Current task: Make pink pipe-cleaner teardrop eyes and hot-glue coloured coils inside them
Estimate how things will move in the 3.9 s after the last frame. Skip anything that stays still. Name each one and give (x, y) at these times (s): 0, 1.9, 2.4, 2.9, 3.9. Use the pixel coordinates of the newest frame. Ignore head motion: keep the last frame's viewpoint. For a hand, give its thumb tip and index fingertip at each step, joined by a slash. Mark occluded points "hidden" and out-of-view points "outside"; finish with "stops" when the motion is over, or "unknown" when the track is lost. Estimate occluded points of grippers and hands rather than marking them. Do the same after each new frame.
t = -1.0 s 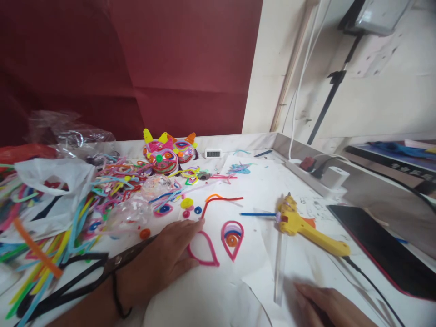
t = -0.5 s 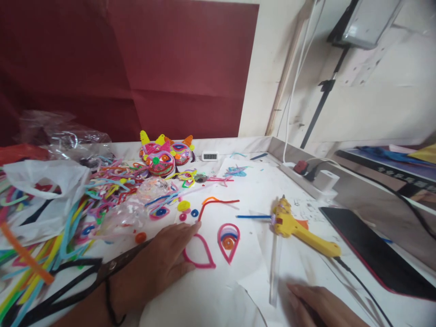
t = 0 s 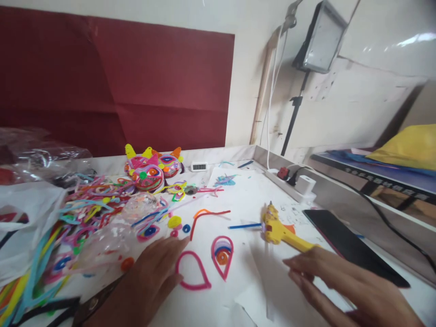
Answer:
right hand: (302, 279)/(289, 271) (236, 174)/(236, 171) unknown

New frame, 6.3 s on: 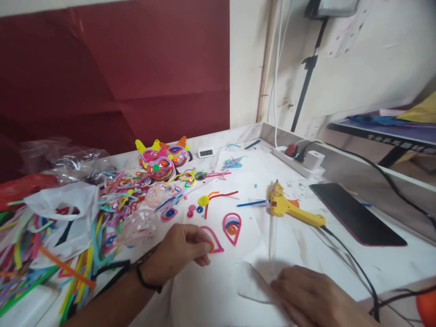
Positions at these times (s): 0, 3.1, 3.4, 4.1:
orange pipe-cleaner coil: (210, 245) hidden hidden (200, 208)
right hand: (274, 290)/(270, 302) (211, 168)/(211, 165) (212, 170)/(211, 168) (217, 179)/(213, 179)

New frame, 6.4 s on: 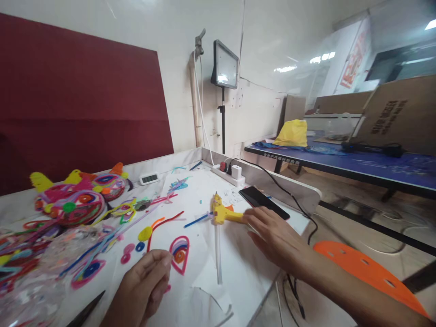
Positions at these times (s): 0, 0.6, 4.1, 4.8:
orange pipe-cleaner coil: hidden (146, 271) (168, 258) (168, 260)
left hand: (179, 255)/(171, 261) (164, 260)/(162, 263) (172, 249)/(172, 263) (171, 251)/(173, 266)
right hand: (254, 231)/(244, 225) (242, 218)/(228, 208) unknown

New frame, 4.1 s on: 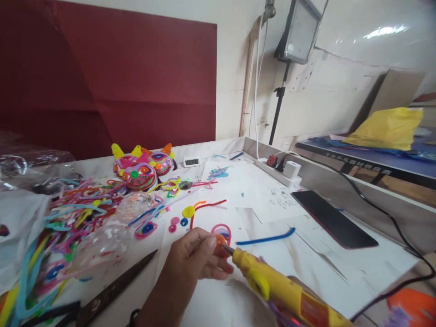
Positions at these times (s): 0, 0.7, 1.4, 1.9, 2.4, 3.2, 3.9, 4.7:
yellow hot glue gun: hidden hidden hidden (293, 291) (295, 292) (322, 256) (341, 230) (289, 222)
orange pipe-cleaner coil: (219, 242) (220, 244) (220, 244) (220, 244) (220, 244) (222, 246) (223, 247) (200, 225)
left hand: (227, 234)/(220, 247) (227, 236)/(221, 250) (227, 237)/(221, 250) (228, 237)/(221, 250) (227, 236)/(221, 250) (227, 236)/(223, 251) (230, 239)/(224, 255) (201, 224)/(200, 233)

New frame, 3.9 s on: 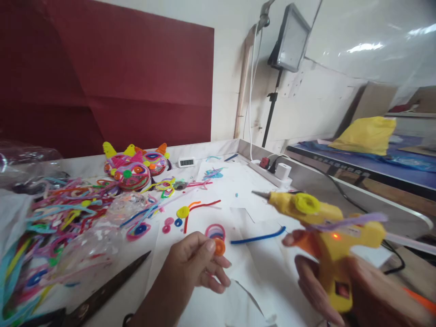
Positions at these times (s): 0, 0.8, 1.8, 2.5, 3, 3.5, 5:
yellow hot glue gun: (327, 227) (284, 219) stops
orange pipe-cleaner coil: (218, 246) (195, 225) (195, 227) (204, 234) hidden hidden (198, 240)
left hand: (225, 238)/(218, 254) (196, 223)/(195, 233) (195, 225)/(193, 233) (205, 232)/(205, 240) (204, 231)/(203, 246) (204, 232)/(205, 244) (205, 232)/(195, 247)
right hand: (340, 254)/(294, 250) (265, 238)/(252, 233) (206, 254)/(212, 262) (211, 234)/(205, 238) (210, 239)/(205, 242) (216, 236)/(203, 233) (212, 301)/(207, 291)

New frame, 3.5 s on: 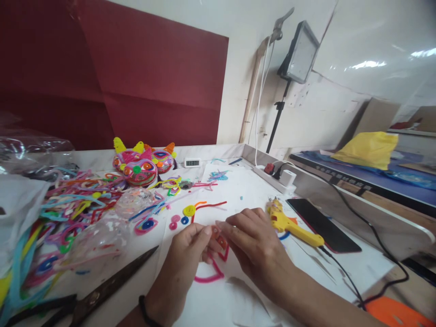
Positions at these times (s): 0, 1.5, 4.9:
orange pipe-cleaner coil: hidden (207, 237) (237, 218)
left hand: (215, 228)/(215, 241) (215, 229)/(203, 243) (196, 261)/(206, 240)
right hand: (228, 233)/(215, 229) (222, 295)/(215, 286) unknown

